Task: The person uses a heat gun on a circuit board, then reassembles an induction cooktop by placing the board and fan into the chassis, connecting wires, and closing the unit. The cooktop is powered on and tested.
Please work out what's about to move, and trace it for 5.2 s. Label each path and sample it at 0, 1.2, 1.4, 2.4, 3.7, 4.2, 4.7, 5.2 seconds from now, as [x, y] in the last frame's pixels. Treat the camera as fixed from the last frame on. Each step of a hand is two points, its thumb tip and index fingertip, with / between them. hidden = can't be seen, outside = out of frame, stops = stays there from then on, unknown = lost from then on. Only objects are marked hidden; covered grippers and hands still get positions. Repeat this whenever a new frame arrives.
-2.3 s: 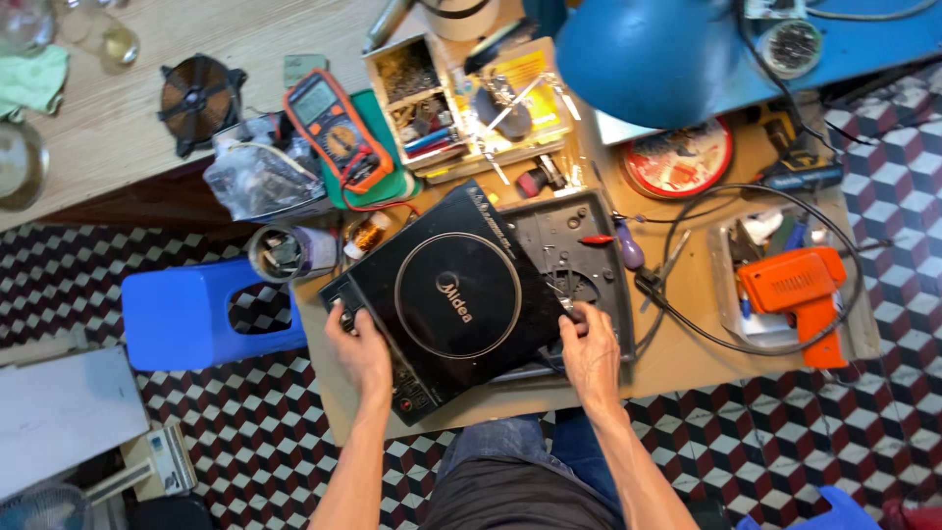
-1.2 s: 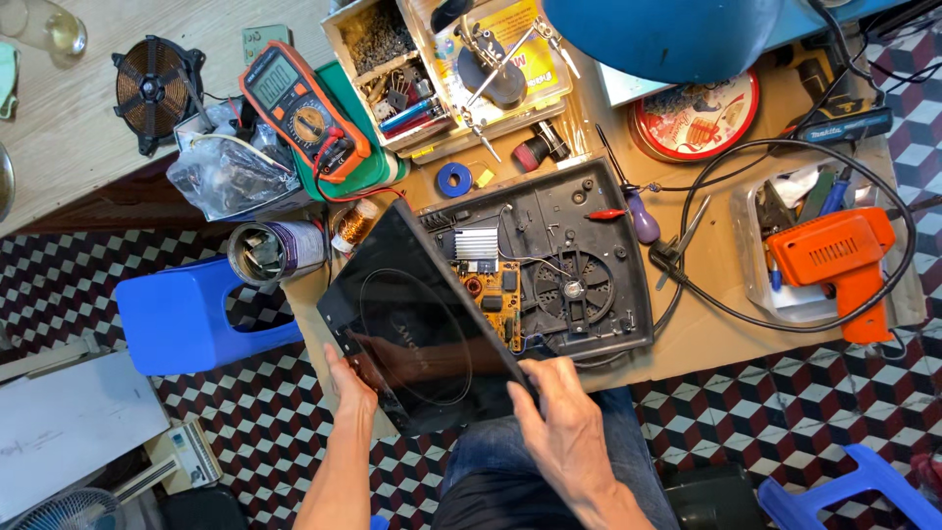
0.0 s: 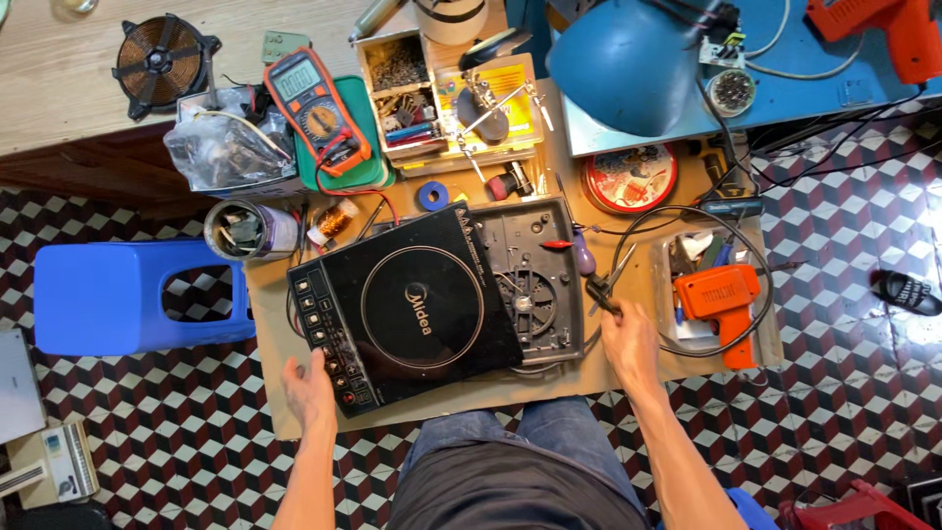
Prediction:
black Midea cooktop top cover: [405, 311] [444, 285] stops
black power cord with plug: [603, 297] outside outside outside [642, 13] outside [669, 208] [669, 208]
blue desk lamp: [627, 66] [627, 66] [627, 66] [627, 66] [627, 66] [627, 66] [640, 75] [663, 91]
left hand: [319, 351]/[293, 359] [621, 195]/[619, 188] [674, 125]/[671, 111] outside outside outside [625, 234]/[611, 212] [460, 392]/[459, 379]
right hand: [605, 315]/[612, 302] outside outside outside outside outside unknown

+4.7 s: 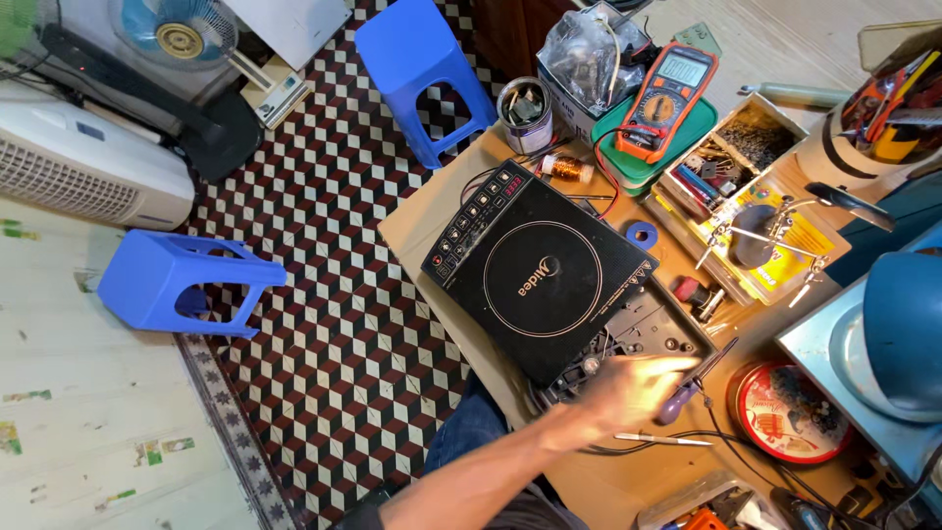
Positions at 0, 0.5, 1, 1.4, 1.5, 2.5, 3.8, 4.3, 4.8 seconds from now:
black Midea cooktop top cover: [539, 272] [539, 272] [539, 272] [539, 272] [539, 272] [581, 247] [566, 214] [560, 216] [558, 214]
blue desk lamp: [886, 345] [789, 323] [722, 262] [722, 262] [722, 262] hidden hidden hidden hidden
left hand: [680, 377]/[693, 356] [477, 310]/[485, 306] [420, 278]/[421, 278] [405, 225]/[406, 231] [410, 211]/[417, 216] [521, 111]/[560, 97] [534, 40]/[561, 55] [541, 43]/[567, 57] [535, 35]/[561, 55]

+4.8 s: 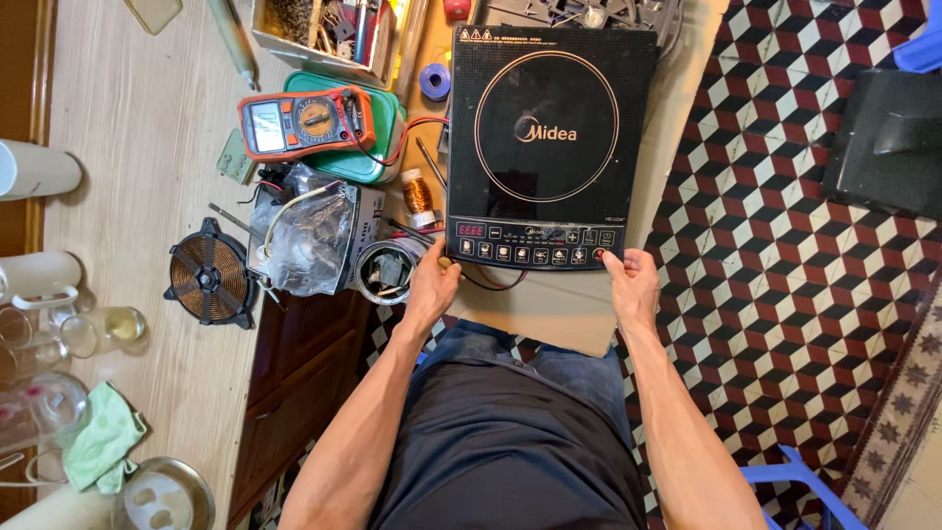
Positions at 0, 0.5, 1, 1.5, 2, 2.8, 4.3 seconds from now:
black Midea cooktop top cover: [546, 146] [533, 157] [523, 143] [528, 146] [545, 144] [544, 149] [556, 137]
left hand: [454, 266]/[447, 234] [457, 269]/[448, 237] [456, 270]/[452, 240] [455, 273]/[453, 243] [458, 273]/[452, 242] [477, 264]/[445, 243] [492, 239]/[441, 246]

